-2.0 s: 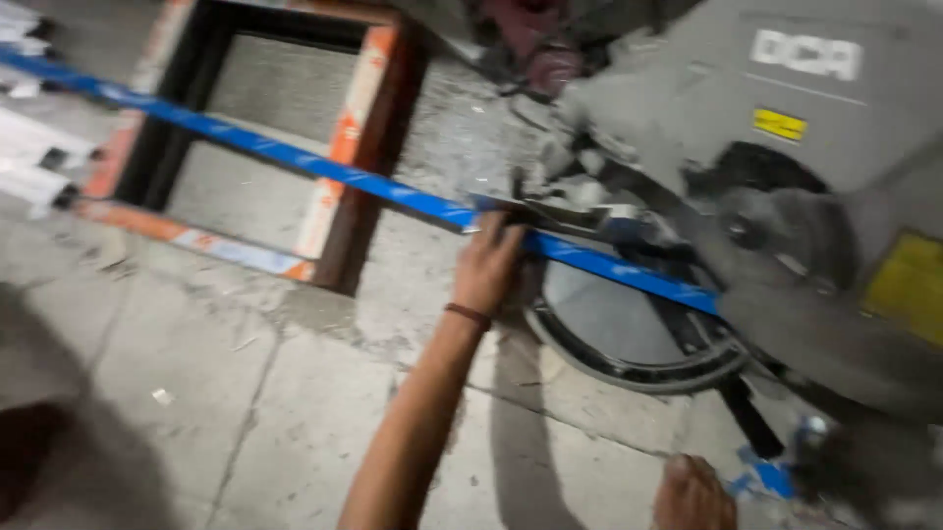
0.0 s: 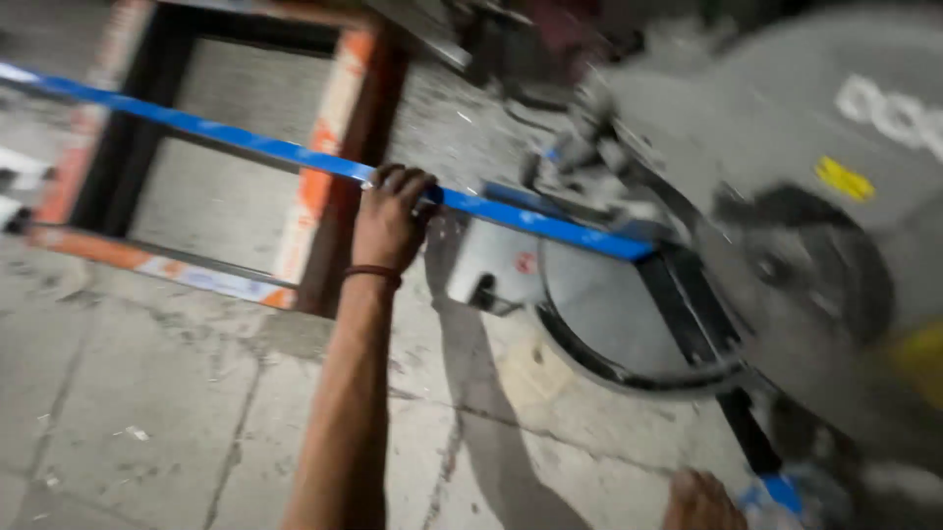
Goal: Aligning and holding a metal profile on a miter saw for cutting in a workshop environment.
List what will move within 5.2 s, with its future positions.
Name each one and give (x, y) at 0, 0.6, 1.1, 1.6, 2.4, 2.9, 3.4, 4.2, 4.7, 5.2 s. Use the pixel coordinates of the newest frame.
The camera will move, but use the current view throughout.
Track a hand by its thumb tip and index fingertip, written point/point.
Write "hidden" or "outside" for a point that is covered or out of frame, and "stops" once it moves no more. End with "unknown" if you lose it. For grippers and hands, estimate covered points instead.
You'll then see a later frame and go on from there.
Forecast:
long aluminium profile with blue film: (332, 165) (416, 179) (395, 166) (411, 176) (457, 184) (441, 183) (437, 180) (419, 172) stops
grey DCA miter saw head: (810, 228) (845, 218) (850, 229) (793, 220) (860, 234) (833, 242) (807, 253) (813, 258) stops
left hand: (438, 202)/(435, 182) (514, 216)/(483, 191) (510, 221)/(486, 154) (504, 218)/(473, 182) (514, 212)/(480, 178) (509, 217)/(476, 181) (512, 212)/(474, 177) (514, 213)/(477, 178) (515, 216)/(479, 182) (502, 213)/(481, 179)
right hand: (689, 476)/(683, 476) (684, 474)/(684, 479) (685, 472)/(684, 483) outside/(650, 475) (691, 494)/(681, 515) (687, 499)/(682, 507) (685, 507)/(677, 512) stops

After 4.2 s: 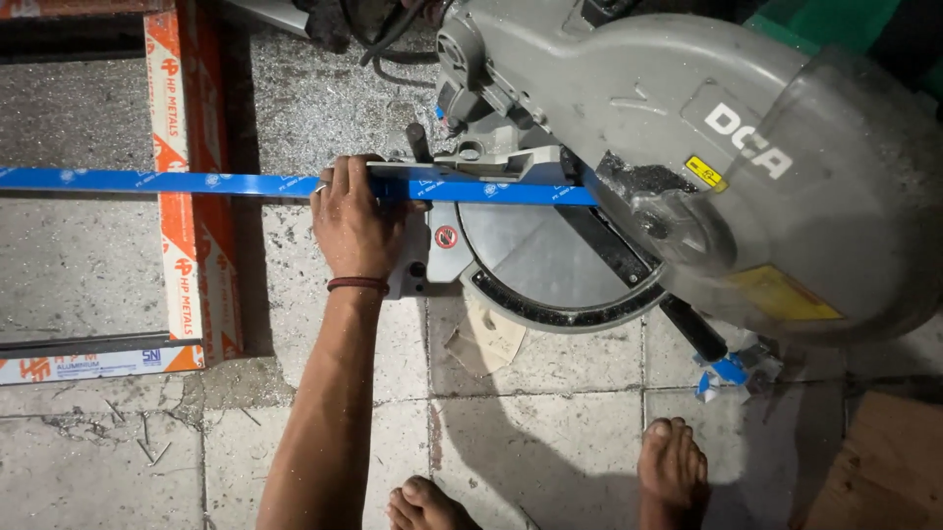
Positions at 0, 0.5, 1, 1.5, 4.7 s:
long aluminium profile with blue film: (299, 185) (302, 186) (307, 185) (303, 186) (235, 206)
grey DCA miter saw head: (729, 184) (724, 182) (721, 185) (707, 186) (757, 112)
left hand: (423, 199)/(369, 173) (425, 202)/(372, 177) (410, 203)/(374, 173) (409, 204)/(373, 174) (385, 221)/(370, 173)
right hand: (662, 430)/(659, 432) (661, 433)/(659, 432) (662, 428)/(655, 431) (664, 433)/(668, 427) (647, 446)/(656, 442)

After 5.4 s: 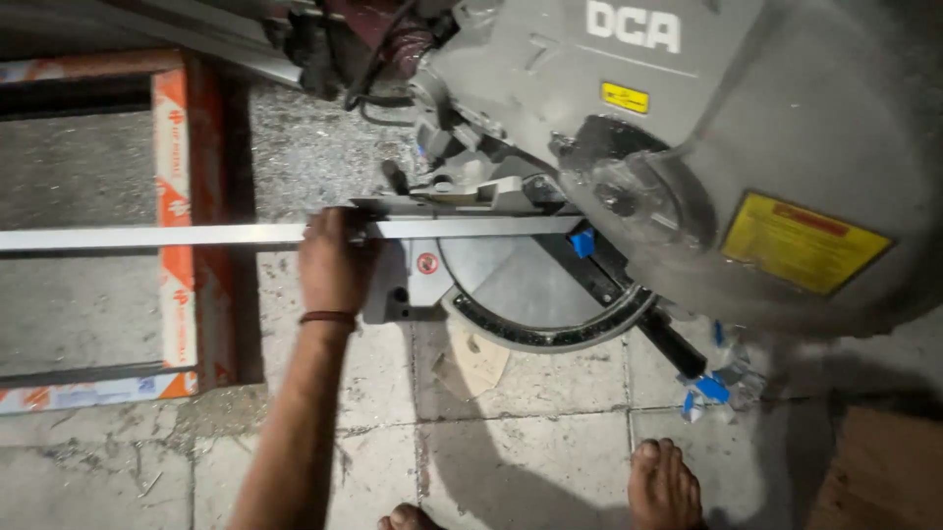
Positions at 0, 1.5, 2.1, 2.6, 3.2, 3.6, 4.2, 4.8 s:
long aluminium profile with blue film: (290, 233) (310, 231) (337, 231) (330, 232) (329, 223) (334, 226) (319, 225) (311, 226)
grey DCA miter saw head: (693, 155) (715, 133) (715, 133) (715, 133) (713, 131) (708, 144) (706, 146) (708, 132)
small blue aluminium offcut: (582, 243) (582, 243) (672, 265) hidden hidden hidden hidden hidden
left hand: (369, 241)/(348, 220) (392, 244)/(357, 214) (384, 244)/(361, 211) (388, 240)/(364, 216) (383, 235)/(361, 217) (375, 236)/(358, 220) stops
right hand: (646, 452)/(643, 458) (545, 295)/(551, 248) (590, 334)/(622, 279) (702, 370)/(710, 340) (647, 450)/(649, 452) (646, 446)/(650, 450) (645, 446)/(648, 452) (648, 451)/(644, 457)

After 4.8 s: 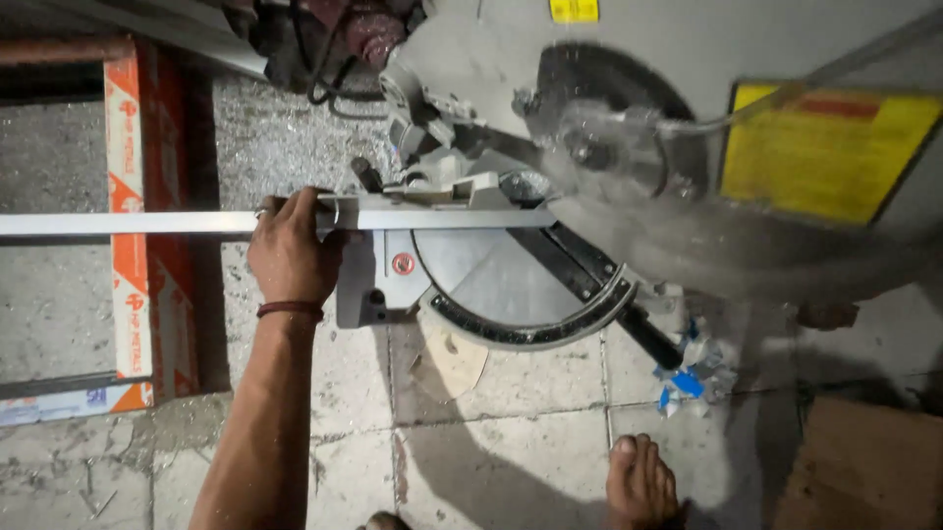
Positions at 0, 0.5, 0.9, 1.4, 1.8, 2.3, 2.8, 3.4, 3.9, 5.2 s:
grey DCA miter saw head: (685, 125) (679, 158) (665, 181) (659, 186) (657, 194) (654, 195) (655, 203) (651, 202) (648, 203) (636, 214)

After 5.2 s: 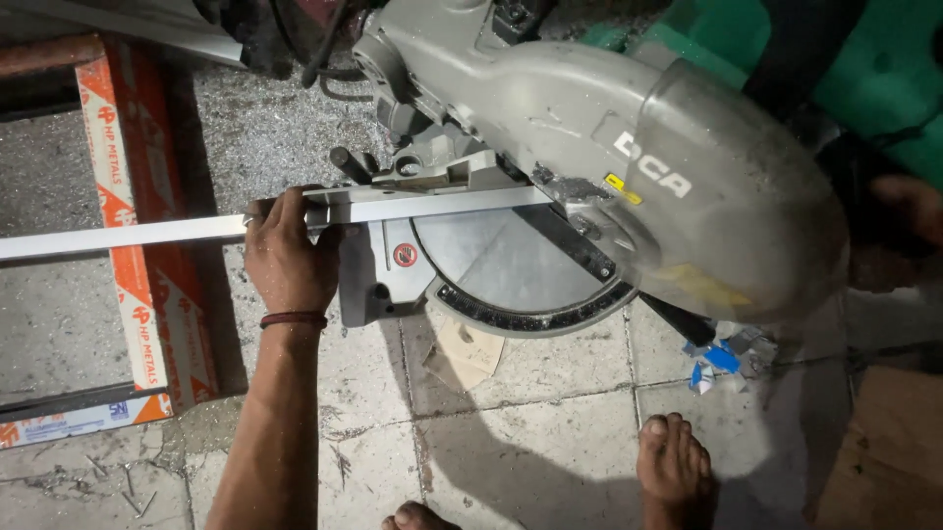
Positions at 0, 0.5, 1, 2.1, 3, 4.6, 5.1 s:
long aluminium profile with blue film: (277, 221) (247, 227) (267, 224) (288, 235) (291, 238) hidden hidden
grey DCA miter saw head: (656, 184) (651, 187) (712, 129) outside stops
left hand: (331, 229)/(315, 211) (333, 235)/(314, 217) (327, 237)/(317, 211) (347, 237)/(325, 222) (357, 236)/(333, 225) unknown
right hand: (658, 425)/(658, 428) (653, 434)/(650, 441) (658, 432)/(655, 425) (658, 431)/(656, 430) (641, 427)/(638, 429) (805, 221)/(788, 213) (889, 170)/(878, 149)

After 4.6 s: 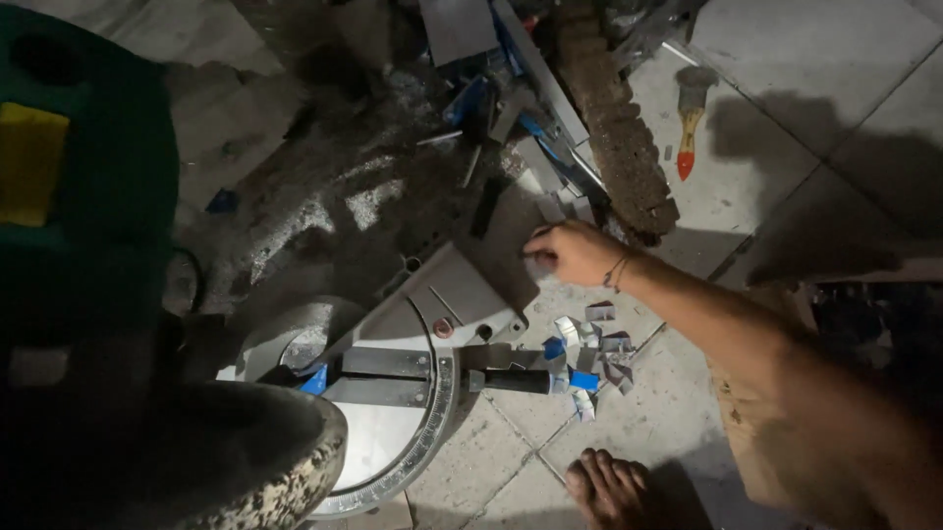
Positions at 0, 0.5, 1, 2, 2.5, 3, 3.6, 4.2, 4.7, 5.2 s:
long aluminium profile with blue film: hidden hidden (329, 369) outside outside outside outside outside outside outside
grey DCA miter saw head: (118, 324) (118, 324) (118, 324) (88, 477) (157, 418) (76, 522) (96, 519) outside (208, 467) outside
right hand: (537, 259)/(527, 256) (534, 212)/(524, 195) (564, 357)/(518, 357) outside (522, 513)/(539, 519) outside outside outside (534, 508)/(553, 505) outside/(522, 529)

